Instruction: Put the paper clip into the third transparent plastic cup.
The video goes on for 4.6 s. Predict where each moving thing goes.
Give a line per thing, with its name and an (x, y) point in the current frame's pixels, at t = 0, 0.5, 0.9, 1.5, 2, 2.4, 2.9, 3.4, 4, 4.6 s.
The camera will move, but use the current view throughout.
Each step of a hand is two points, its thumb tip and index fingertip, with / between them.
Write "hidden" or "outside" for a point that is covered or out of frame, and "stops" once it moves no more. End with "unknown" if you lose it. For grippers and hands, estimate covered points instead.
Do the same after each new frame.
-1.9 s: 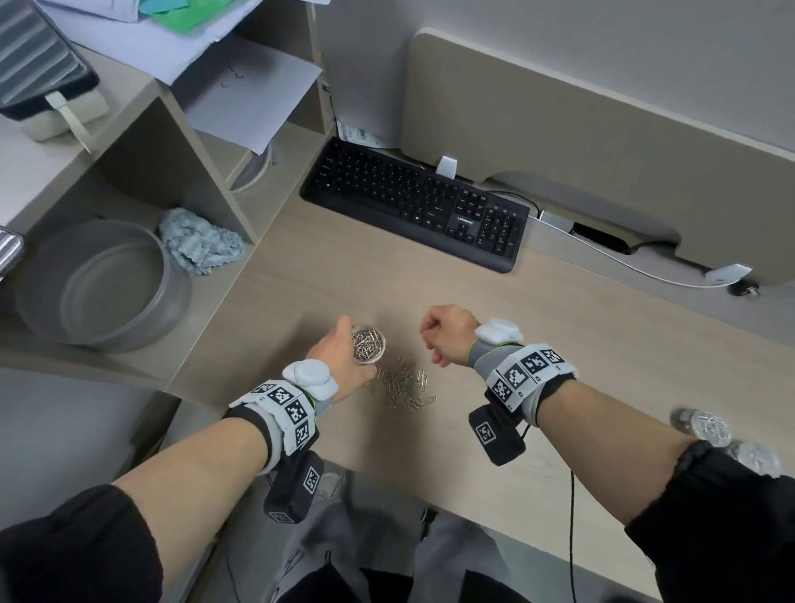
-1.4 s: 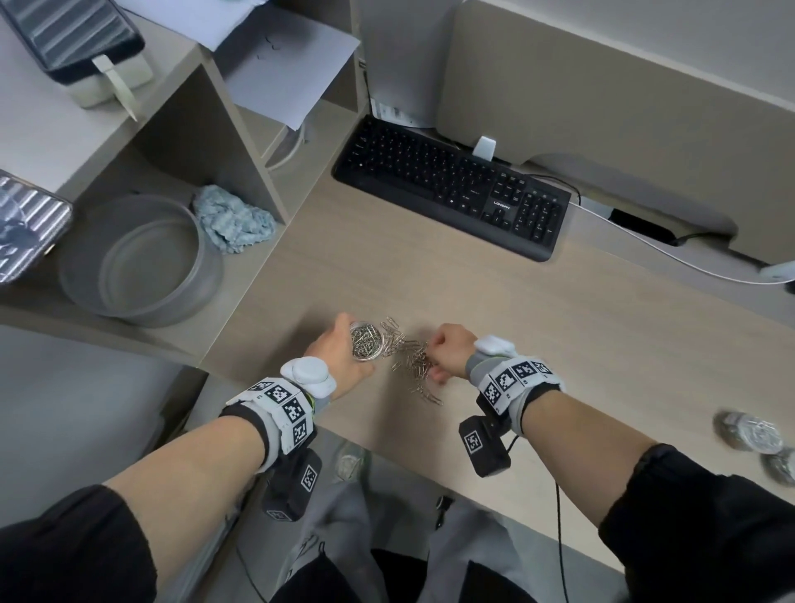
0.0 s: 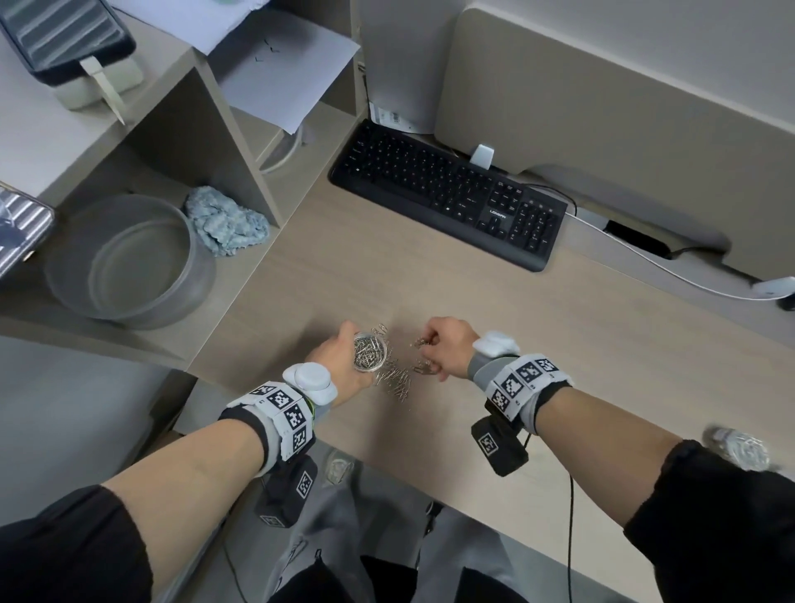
small transparent plastic cup: (368, 352) (404, 333) (390, 336) (330, 350) stops
bunch of metal paper clips: (394, 373) (394, 373) (394, 373) (394, 373) (394, 373) (385, 363) (399, 366) (407, 359) (408, 363) (398, 373)
left hand: (374, 376)/(358, 340) (419, 356)/(398, 321) (391, 360)/(380, 320) (332, 375)/(322, 335) (330, 370)/(323, 333) (345, 363)/(324, 317) (400, 400)/(380, 335) (392, 381)/(386, 347) (392, 369)/(397, 356) (354, 350)/(362, 346)
right hand: (427, 350)/(425, 345) (412, 330)/(409, 324) (446, 338)/(439, 334) (433, 364)/(429, 342) (419, 366)/(415, 356) (402, 401)/(406, 346) (421, 399)/(424, 363) (422, 382)/(414, 343) (419, 375)/(408, 356) (394, 341)/(393, 346)

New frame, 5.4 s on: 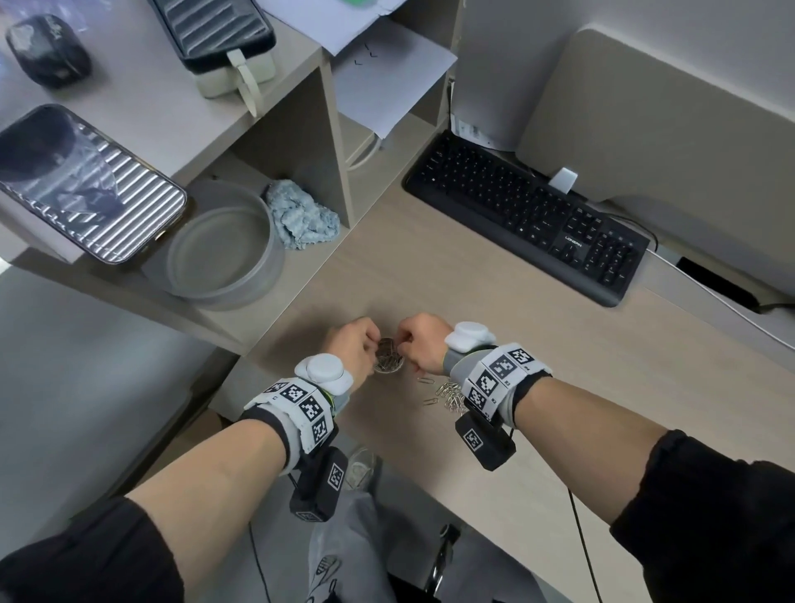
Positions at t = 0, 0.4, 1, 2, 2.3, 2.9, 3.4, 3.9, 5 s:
bunch of metal paper clips: (446, 394) (446, 394) (473, 393) (462, 388) (464, 388) (452, 399) (452, 399) (452, 399) (470, 392)
left hand: (363, 351)/(378, 346) (418, 377)/(418, 362) (464, 416)/(446, 368) (445, 393)/(445, 372) (447, 395)/(448, 388) (378, 355)/(386, 349) (369, 357)/(382, 342) (376, 368)/(380, 346) (455, 430)/(448, 377)
right hand: (407, 346)/(401, 351) (474, 367)/(471, 357) (496, 400)/(489, 380) (483, 392)/(467, 376) (485, 395)/(470, 387) (412, 351)/(410, 348) (406, 349)/(394, 348) (437, 348)/(419, 348) (477, 412)/(493, 384)

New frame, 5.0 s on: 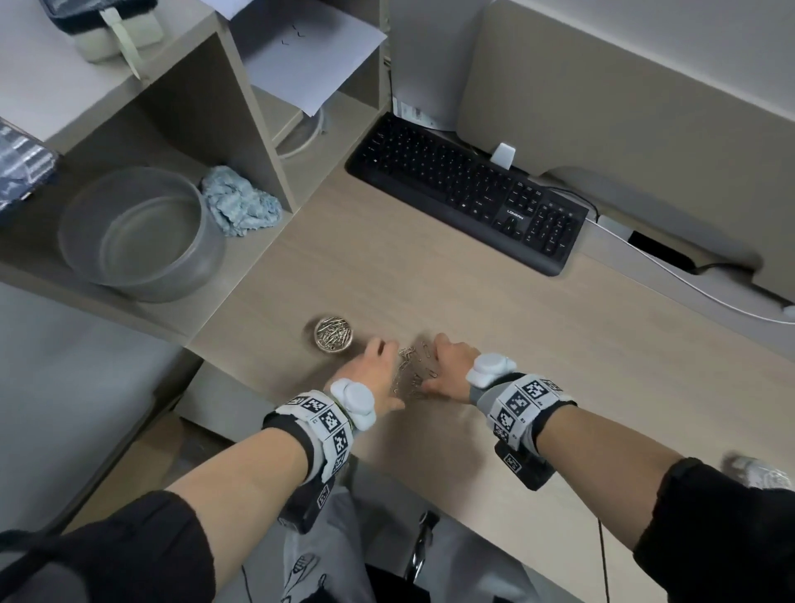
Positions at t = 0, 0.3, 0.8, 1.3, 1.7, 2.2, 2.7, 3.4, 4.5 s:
left hand: (401, 403)/(393, 353) (415, 395)/(405, 351) (402, 366)/(405, 345) (398, 394)/(401, 350) (398, 380)/(402, 356) (397, 366)/(400, 357) (329, 330)/(329, 325) (346, 333)/(346, 328) (392, 369)/(399, 356)
right hand: (423, 385)/(439, 356) (430, 384)/(447, 354) (427, 373)/(439, 354) (433, 366)/(429, 359) (438, 371)/(434, 373) (429, 359)/(436, 357) (364, 331)/(362, 329) (422, 330)/(409, 331) (425, 373)/(420, 365)

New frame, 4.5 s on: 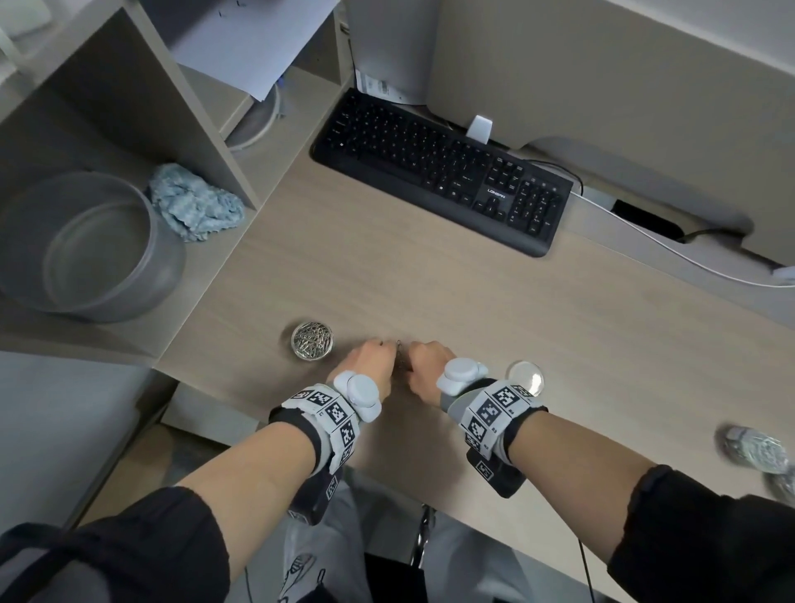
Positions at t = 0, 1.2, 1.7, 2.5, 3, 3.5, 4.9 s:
bunch of metal paper clips: (401, 358) (369, 376) (369, 376) (377, 381) (375, 382) hidden (311, 339)
left hand: (380, 371)/(386, 355) (302, 341)/(306, 329) (382, 404)/(366, 378) (376, 396)/(359, 366) (363, 382)/(359, 368) (363, 383)/(364, 375) (287, 346)/(296, 329)
right hand: (414, 372)/(409, 363) (332, 343)/(330, 344) (416, 340)/(418, 344) (396, 366)/(395, 364) (392, 379)/(388, 374) (400, 379)/(395, 375) (338, 340)/(339, 338)

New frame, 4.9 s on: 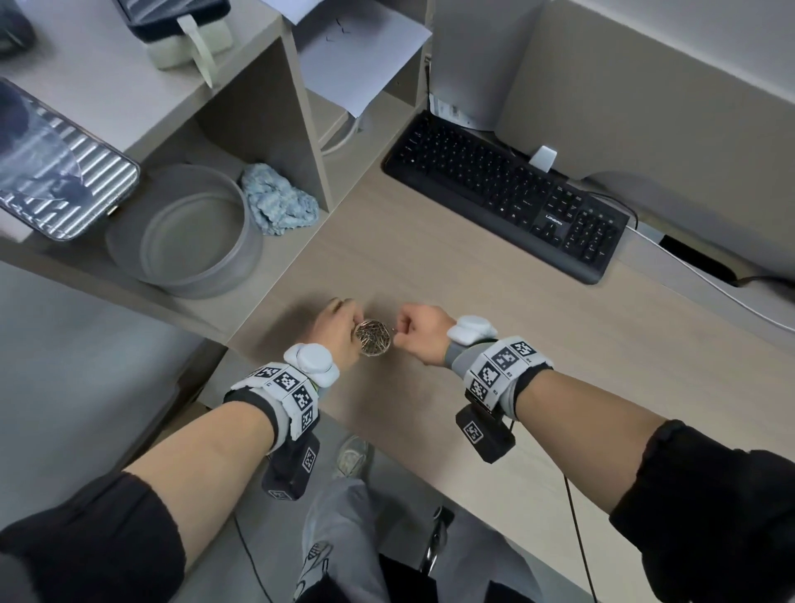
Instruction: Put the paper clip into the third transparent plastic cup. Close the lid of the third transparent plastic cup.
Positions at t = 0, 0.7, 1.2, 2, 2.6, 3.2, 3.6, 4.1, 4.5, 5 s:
small transparent plastic cup: (371, 337) (374, 339) (434, 327) (535, 355) (535, 320) (529, 299) (534, 294) (554, 305) (614, 328) (736, 381)
bunch of metal paper clips: (371, 336) (374, 339) (431, 326) (525, 351) (523, 317) hidden hidden hidden hidden hidden
round transparent plastic lid: hidden hidden hidden (581, 374) (561, 306) (539, 296) (542, 288) (563, 301) (626, 323) (738, 375)
left hand: (350, 340)/(359, 325) (378, 363)/(366, 323) (433, 352)/(427, 313) (533, 378)/(520, 338) (541, 346)/(525, 303) (537, 331)/(530, 291) (538, 327)/(532, 289) (556, 338)/(552, 296) (612, 363)/(609, 319) (723, 417)/(725, 368)
right hand: (398, 339)/(401, 337) (375, 345)/(389, 328) (476, 325)/(492, 326) (571, 383)/(584, 362) (551, 321)/(573, 316) (535, 320)/(534, 277) (531, 307)/(537, 287) (554, 322)/(559, 285) (614, 330)/(620, 344) (726, 387)/(726, 365)

